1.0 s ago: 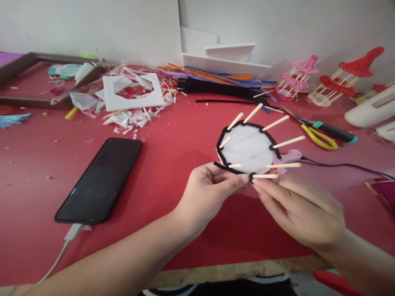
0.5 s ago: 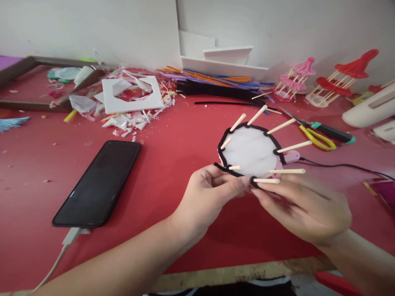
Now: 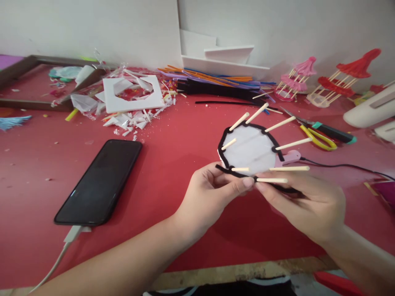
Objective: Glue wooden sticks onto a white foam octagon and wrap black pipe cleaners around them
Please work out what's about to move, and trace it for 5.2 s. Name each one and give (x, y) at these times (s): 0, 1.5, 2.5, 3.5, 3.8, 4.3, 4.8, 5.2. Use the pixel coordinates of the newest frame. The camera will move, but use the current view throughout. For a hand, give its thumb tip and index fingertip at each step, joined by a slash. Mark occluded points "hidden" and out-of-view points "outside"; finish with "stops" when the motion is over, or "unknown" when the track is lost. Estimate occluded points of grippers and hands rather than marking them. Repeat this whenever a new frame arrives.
left hand: (257, 180)/(250, 182) (255, 179)/(248, 177) (251, 173)/(245, 176) (248, 170)/(242, 171) (251, 175)/(245, 174) (252, 174)/(241, 171) (251, 181)/(227, 150) (255, 175)/(238, 170)
right hand: (262, 181)/(258, 180) (262, 180)/(255, 182) (268, 181)/(256, 184) (269, 172)/(264, 168) (269, 173)/(263, 168) (275, 175)/(265, 170) (278, 178)/(266, 177) (275, 173)/(269, 171)

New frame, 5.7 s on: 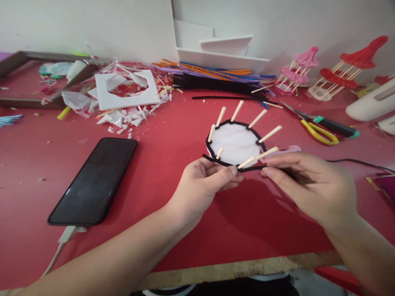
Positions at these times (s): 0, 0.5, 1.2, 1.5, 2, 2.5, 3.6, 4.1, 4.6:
white foam octagon with wooden sticks: (235, 144) (227, 138) (224, 139) (224, 138) (226, 139) (226, 140) (225, 139) stops
black pipe cleaner: (254, 168) (263, 191) (259, 184) (258, 186) (259, 188) (259, 187) (259, 186) (257, 183) (257, 182)
pink hot glue gun: (278, 154) (278, 154) (299, 171) (310, 181) (303, 183) (306, 179) (306, 180) (305, 178) (305, 176)
left hand: (241, 168)/(236, 167) (231, 162)/(230, 163) (229, 160)/(227, 161) (230, 161)/(228, 162) (233, 162)/(231, 163) (231, 162)/(230, 163) (231, 161)/(230, 162) (230, 160)/(227, 162) (230, 160)/(226, 161)
right hand: (269, 171)/(268, 165) (297, 154)/(282, 141) unknown

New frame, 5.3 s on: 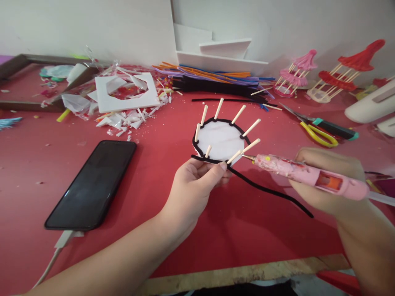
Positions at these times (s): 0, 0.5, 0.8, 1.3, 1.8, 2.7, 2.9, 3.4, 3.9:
white foam octagon with wooden sticks: (222, 141) (216, 138) (217, 139) (218, 140) (228, 142) (239, 149) (240, 149) (241, 150) (262, 142)
black pipe cleaner: (255, 185) (254, 180) (255, 182) (257, 185) (255, 191) (255, 173) (256, 175) (257, 176) (251, 177)
pink hot glue gun: (307, 175) (306, 144) (311, 123) (276, 150) (295, 151) stops
left hand: (228, 163)/(225, 165) (221, 160)/(219, 163) (221, 160)/(220, 163) (222, 160)/(221, 164) (234, 167)/(229, 166) (241, 177)/(235, 177) (243, 178)/(237, 176) (244, 178)/(238, 177) (249, 187)/(246, 173)
right hand: (288, 168)/(305, 182) (282, 157)/(291, 160) (295, 153)/(301, 143) (283, 158)/(275, 144) (261, 195)/(258, 187) (267, 170)/(264, 171) (271, 171)/(268, 172) (268, 173)/(264, 169) (264, 172)/(264, 169)

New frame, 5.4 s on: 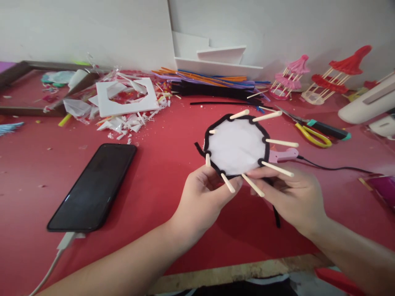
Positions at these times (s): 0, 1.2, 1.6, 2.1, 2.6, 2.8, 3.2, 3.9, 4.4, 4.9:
white foam octagon with wooden sticks: (236, 146) (226, 143) (223, 141) (239, 143) (231, 146) (229, 145) (233, 148) (234, 151) (235, 154) (242, 152)
black pipe cleaner: (238, 176) (240, 183) (237, 178) (246, 185) (248, 182) (244, 178) (248, 178) (244, 176) (243, 177) (248, 181)
left hand: (245, 177)/(243, 171) (233, 169)/(230, 165) (236, 168)/(233, 165) (243, 178)/(236, 183) (239, 177)/(238, 177) (240, 175)/(238, 171) (240, 183)/(243, 175) (247, 181)/(243, 171) (248, 182)/(242, 175) (251, 185)/(246, 179)
right hand: (250, 180)/(247, 177) (259, 198)/(244, 204) (257, 183)/(243, 185) (243, 204)/(236, 194) (245, 187)/(244, 191) (243, 183)/(245, 188) (247, 182)/(255, 186) (249, 181)/(254, 187) (256, 185)/(245, 181) (266, 181)/(251, 183)

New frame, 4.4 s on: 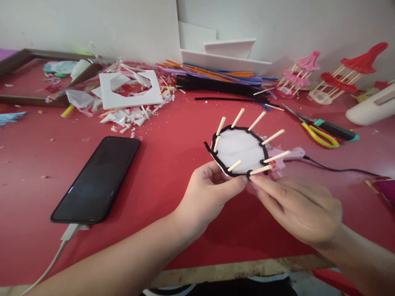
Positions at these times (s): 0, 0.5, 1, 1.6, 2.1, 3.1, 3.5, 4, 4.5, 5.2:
white foam octagon with wooden sticks: (241, 151) (249, 150) (248, 149) (252, 148) (255, 146) (252, 146) (248, 149) stops
black pipe cleaner: (249, 174) (253, 179) (254, 179) (260, 183) (256, 183) (253, 179) (253, 179) stops
left hand: (255, 179)/(248, 172) (258, 183)/(252, 177) (256, 184)/(253, 177) (263, 191)/(258, 179) (257, 190)/(251, 177) (256, 186)/(256, 170) (257, 181)/(253, 168) (257, 181)/(251, 172) (258, 180)/(253, 172) (255, 179)/(248, 163)
right hand: (261, 183)/(250, 179) (272, 180)/(257, 181) (271, 183)/(255, 182) (277, 186)/(263, 184) (274, 184)/(260, 186) (274, 186)/(258, 182) (269, 181)/(260, 183) (269, 180)/(258, 181) (267, 181)/(256, 179) (264, 179)/(256, 176)

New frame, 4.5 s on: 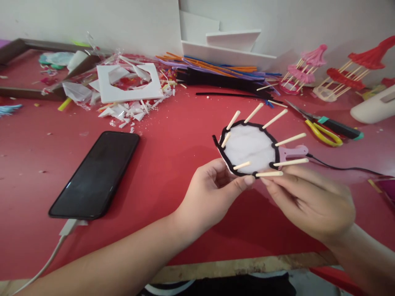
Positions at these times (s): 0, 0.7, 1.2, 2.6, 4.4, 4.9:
white foam octagon with wooden sticks: (249, 149) (248, 146) (249, 144) (249, 144) (253, 168) (262, 183)
black pipe cleaner: (256, 175) (253, 174) (251, 173) (270, 188) (266, 209) (268, 229)
left hand: (261, 177)/(256, 169) (258, 176)/(250, 160) (256, 177)/(250, 162) (249, 173)/(246, 160) (253, 197)/(249, 184) (256, 214)/(251, 200)

